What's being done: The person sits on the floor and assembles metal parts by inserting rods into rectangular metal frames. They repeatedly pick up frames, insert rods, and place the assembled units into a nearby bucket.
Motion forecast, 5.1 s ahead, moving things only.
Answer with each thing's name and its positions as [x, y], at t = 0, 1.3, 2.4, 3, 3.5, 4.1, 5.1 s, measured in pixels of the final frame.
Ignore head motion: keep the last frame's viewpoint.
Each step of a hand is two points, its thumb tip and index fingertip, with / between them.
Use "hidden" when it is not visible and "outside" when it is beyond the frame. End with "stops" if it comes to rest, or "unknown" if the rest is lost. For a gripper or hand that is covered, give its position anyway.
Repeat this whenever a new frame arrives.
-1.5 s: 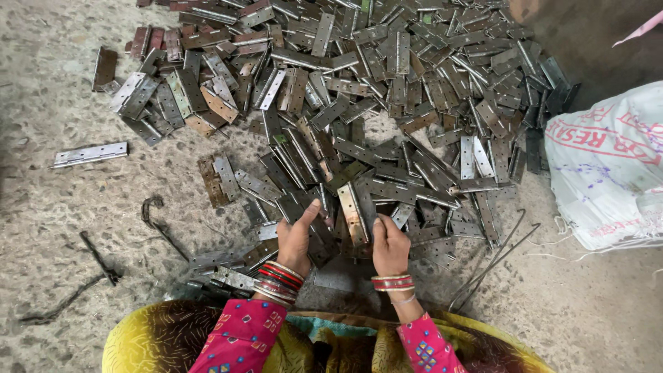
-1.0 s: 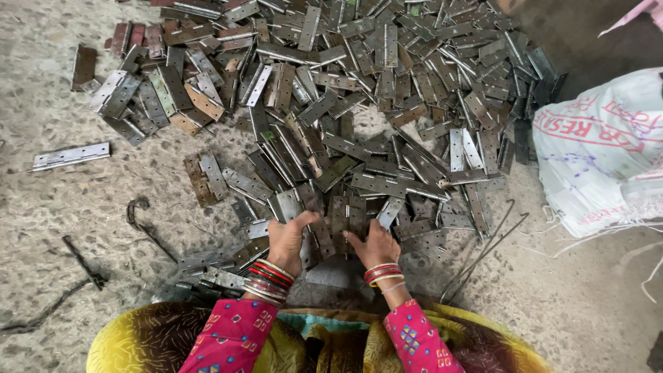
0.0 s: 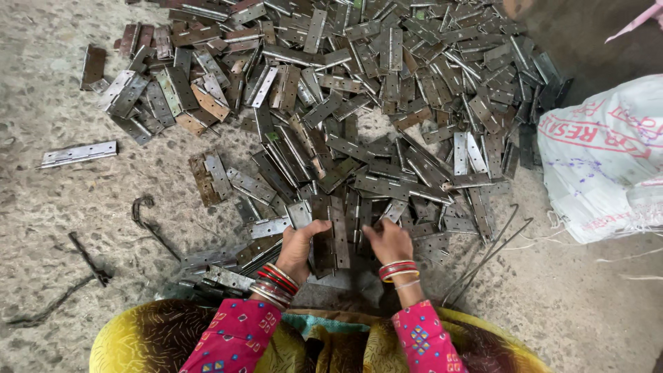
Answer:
stack of metal hinges: [324, 233] [312, 229] [313, 217] [305, 193] [298, 175] [303, 198] [341, 214]
silver steel hinge: hidden [392, 195] [371, 161] hidden hidden hidden hidden
left hand: [325, 221]/[328, 220] [313, 214]/[319, 210] [323, 195]/[327, 196] unknown
right hand: [363, 227]/[379, 228] [401, 204]/[400, 194] [396, 148]/[405, 146] unknown

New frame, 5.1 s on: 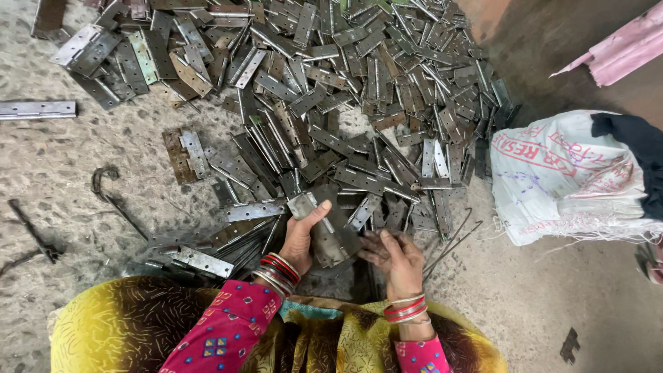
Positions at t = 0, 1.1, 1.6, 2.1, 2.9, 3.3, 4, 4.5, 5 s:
stack of metal hinges: [326, 226] [329, 241] [328, 244] [332, 242] [332, 244] [331, 245] [327, 244] [328, 241] [331, 247]
large steel bolt used as a hammer: hidden [384, 242] [345, 239] [327, 248] [399, 239] [387, 236] [336, 235] [341, 228] [330, 244]
left hand: [324, 204]/[330, 207] [340, 253]/[333, 228] [338, 257]/[332, 227] [336, 257]/[332, 228] [337, 258]/[333, 230] [338, 256]/[333, 229] [339, 256]/[333, 231] [340, 258]/[333, 232] [339, 263]/[333, 234]
right hand: [391, 234]/[388, 231] [389, 258]/[402, 261] [368, 271]/[365, 267] [350, 273]/[351, 265] [391, 278]/[385, 271] [395, 277]/[386, 272] [362, 266]/[362, 266] [366, 266]/[364, 265] [360, 273]/[362, 275]

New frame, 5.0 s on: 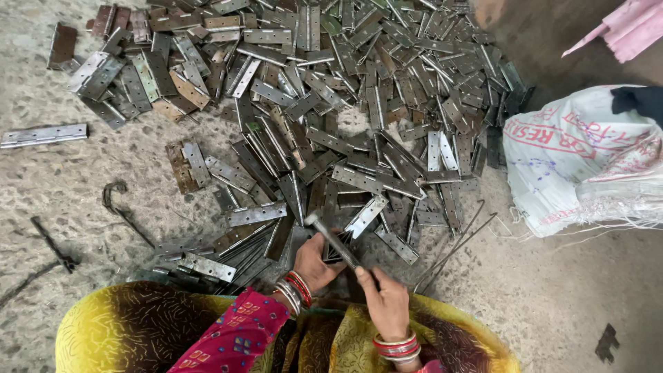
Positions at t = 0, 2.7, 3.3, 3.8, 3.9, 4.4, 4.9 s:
large steel bolt used as a hammer: [336, 243] hidden [363, 263] stops
left hand: [344, 262]/[337, 233] outside [175, 164]/[177, 155] [182, 157]/[187, 150] [189, 158]/[192, 152] [193, 163]/[206, 155] [193, 163]/[201, 156]

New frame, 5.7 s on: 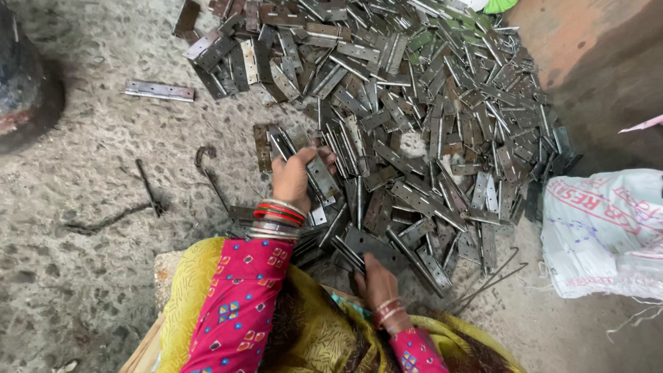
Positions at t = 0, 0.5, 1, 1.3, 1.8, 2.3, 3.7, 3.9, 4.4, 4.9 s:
stack of metal hinges: [306, 166] [306, 167] [325, 182] [332, 183] [325, 181] [324, 180] [321, 179] [322, 177] [323, 177] [327, 177]
dark folded hinge: hidden hidden hidden hidden hidden hidden [370, 204] [405, 202] [356, 243] [386, 195]
left hand: [311, 152]/[315, 145] [315, 151]/[317, 147] [330, 159]/[340, 162] [330, 156]/[342, 164] [325, 155]/[329, 159] [332, 159]/[335, 160] [330, 163]/[330, 160] [328, 165]/[330, 165] [332, 166]/[336, 167] [336, 153]/[334, 153]
right hand: [357, 266]/[364, 259] [373, 246]/[376, 248] [381, 193]/[386, 204] [375, 213]/[394, 223] [373, 217]/[392, 222] [386, 199]/[392, 198] [373, 208]/[380, 202] [401, 221]/[409, 209] [358, 260]/[373, 245] [386, 200]/[393, 197]

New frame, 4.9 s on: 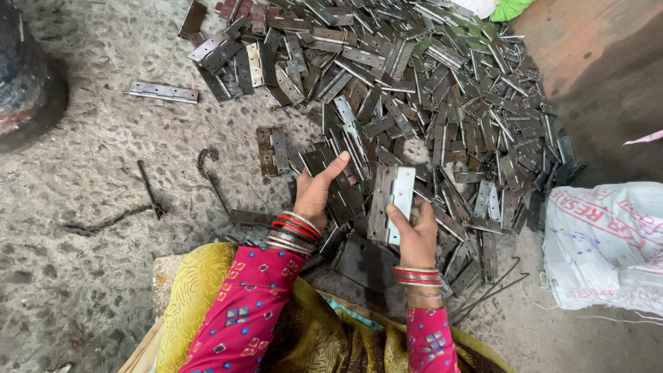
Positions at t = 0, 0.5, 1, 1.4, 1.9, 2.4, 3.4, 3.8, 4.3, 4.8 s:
stack of metal hinges: [331, 184] [325, 178] [313, 169] [314, 174] [287, 165] [291, 166] [303, 176] [310, 183] [312, 177] [317, 178]
greenish steel hinge: hidden hidden hidden hidden hidden hidden [345, 261] [385, 195] hidden hidden
left hand: [342, 160]/[340, 160] [322, 154]/[331, 149] [309, 143]/[305, 140] [313, 149]/[314, 143] [281, 145]/[275, 138] [285, 149]/[280, 141] [302, 159]/[298, 152] [302, 147]/[307, 146] [319, 161]/[317, 154] [318, 161]/[314, 155]
right hand: [391, 209]/[398, 206] [343, 206]/[353, 195] [364, 197]/[361, 196] [389, 171]/[377, 178] [303, 198]/[310, 186] [313, 196]/[318, 189] [354, 273]/[362, 264] [384, 200]/[399, 196] [357, 215]/[373, 207] [362, 218]/[372, 213]

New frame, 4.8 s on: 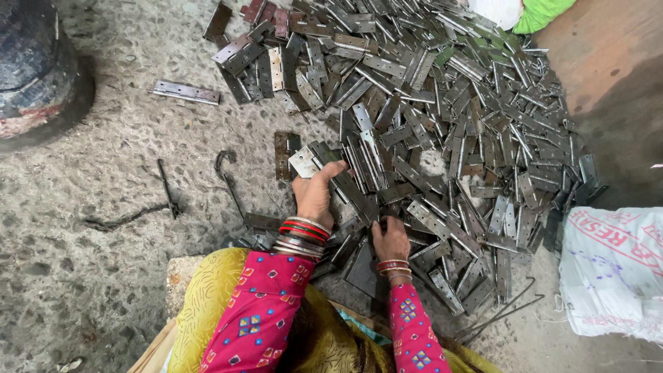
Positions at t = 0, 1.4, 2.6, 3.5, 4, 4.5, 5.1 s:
stack of metal hinges: [337, 181] [333, 188] [375, 209] [384, 243] [404, 263] [407, 265] [400, 268]
left hand: [339, 165]/[335, 158] [339, 172]/[335, 166] [373, 182]/[380, 189] [398, 228]/[393, 227] [415, 278]/[408, 252] [414, 281]/[411, 255] [407, 285]/[405, 256]
right hand: [374, 223]/[385, 219] [415, 223]/[429, 214] [408, 197]/[403, 191] [410, 233]/[408, 230] [427, 294]/[432, 283] [430, 280]/[441, 277] [418, 302]/[422, 314]

